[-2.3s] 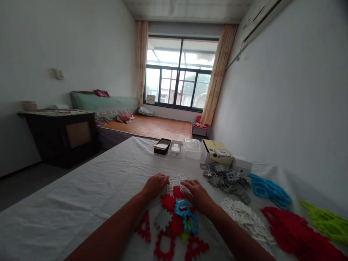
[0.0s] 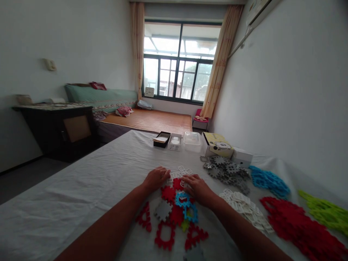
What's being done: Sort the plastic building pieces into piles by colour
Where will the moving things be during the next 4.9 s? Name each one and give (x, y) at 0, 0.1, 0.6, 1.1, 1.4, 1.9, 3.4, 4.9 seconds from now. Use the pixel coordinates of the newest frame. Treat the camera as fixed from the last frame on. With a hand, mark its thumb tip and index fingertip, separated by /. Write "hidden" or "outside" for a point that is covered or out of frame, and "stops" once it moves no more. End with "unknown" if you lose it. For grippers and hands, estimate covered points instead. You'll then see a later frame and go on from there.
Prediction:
small bunch of white lattice tiles: hidden hidden (183, 172) (183, 172) (179, 174) (195, 184) hidden hidden
small white lattice tile: (184, 185) (186, 186) (206, 182) hidden hidden hidden hidden hidden
left hand: (170, 171)/(170, 180) (170, 171)/(169, 180) (169, 171)/(169, 179) (170, 171)/(169, 179) (170, 171)/(168, 179) (170, 171)/(174, 172) (170, 173)/(172, 175) (171, 175)/(173, 178)
right hand: (186, 189)/(180, 180) (187, 189)/(181, 183) (209, 183)/(208, 184) (215, 180)/(212, 176) (182, 176)/(177, 169) (198, 181)/(195, 179) (215, 186)/(211, 186) (192, 191)/(189, 185)

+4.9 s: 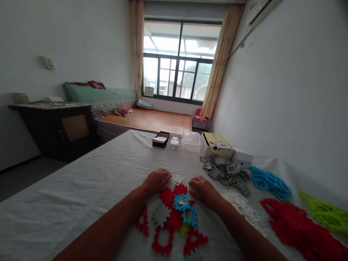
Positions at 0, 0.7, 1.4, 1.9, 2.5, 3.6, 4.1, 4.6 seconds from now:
small white lattice tile: (177, 179) (177, 179) (177, 179) (177, 179) (177, 179) (177, 179) (176, 180) (198, 185)
small white lattice tile: hidden hidden (186, 182) (192, 187) (197, 188) hidden hidden hidden
right hand: (191, 192)/(188, 186) (195, 183)/(190, 183) (189, 184)/(181, 180) (205, 186)/(203, 185) (197, 193)/(196, 188) (205, 179)/(200, 179) (184, 181)/(173, 180) (201, 187)/(198, 187)

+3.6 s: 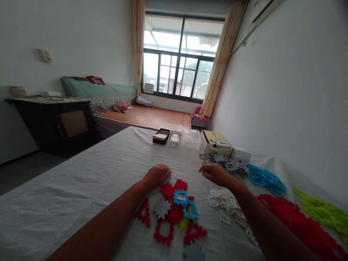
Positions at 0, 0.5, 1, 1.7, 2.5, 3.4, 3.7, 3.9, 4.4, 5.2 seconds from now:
blue square frame piece with oval hole: (181, 197) (181, 197) (181, 197) (178, 188) (175, 183) stops
blue square frame piece with arch hole: (190, 210) (190, 210) (190, 210) (190, 210) (190, 210) (186, 192) (188, 187) stops
solid red square piece: (176, 212) (176, 212) (176, 212) (176, 212) (176, 212) (176, 212) (173, 206) (193, 207) (315, 218) hidden
red triangle frame piece: (194, 232) (194, 232) (194, 232) (194, 232) (194, 232) (194, 232) (194, 232) (194, 232) (194, 232) (195, 223)
small white lattice tile: (178, 175) (177, 176) (198, 180) hidden hidden hidden hidden hidden hidden hidden
right hand: (205, 175)/(199, 175) (184, 177)/(174, 176) (200, 183)/(197, 182) (183, 181)/(180, 178) (181, 194)/(180, 195) (182, 209)/(178, 190) (175, 219)/(175, 217) (190, 208)/(188, 209) (313, 210)/(309, 210) (208, 231)/(197, 225)

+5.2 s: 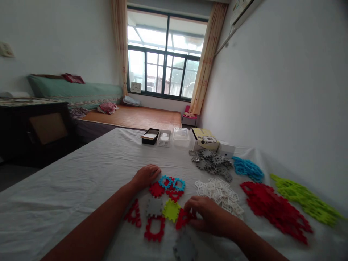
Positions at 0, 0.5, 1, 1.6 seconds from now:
red triangle frame piece: (185, 217) (271, 190) hidden hidden
red triangle frame piece: (175, 194) (175, 194) (174, 195) (240, 178)
right hand: (197, 222)/(187, 218) (272, 189)/(272, 188) (182, 200)/(174, 203) (243, 183)/(239, 183)

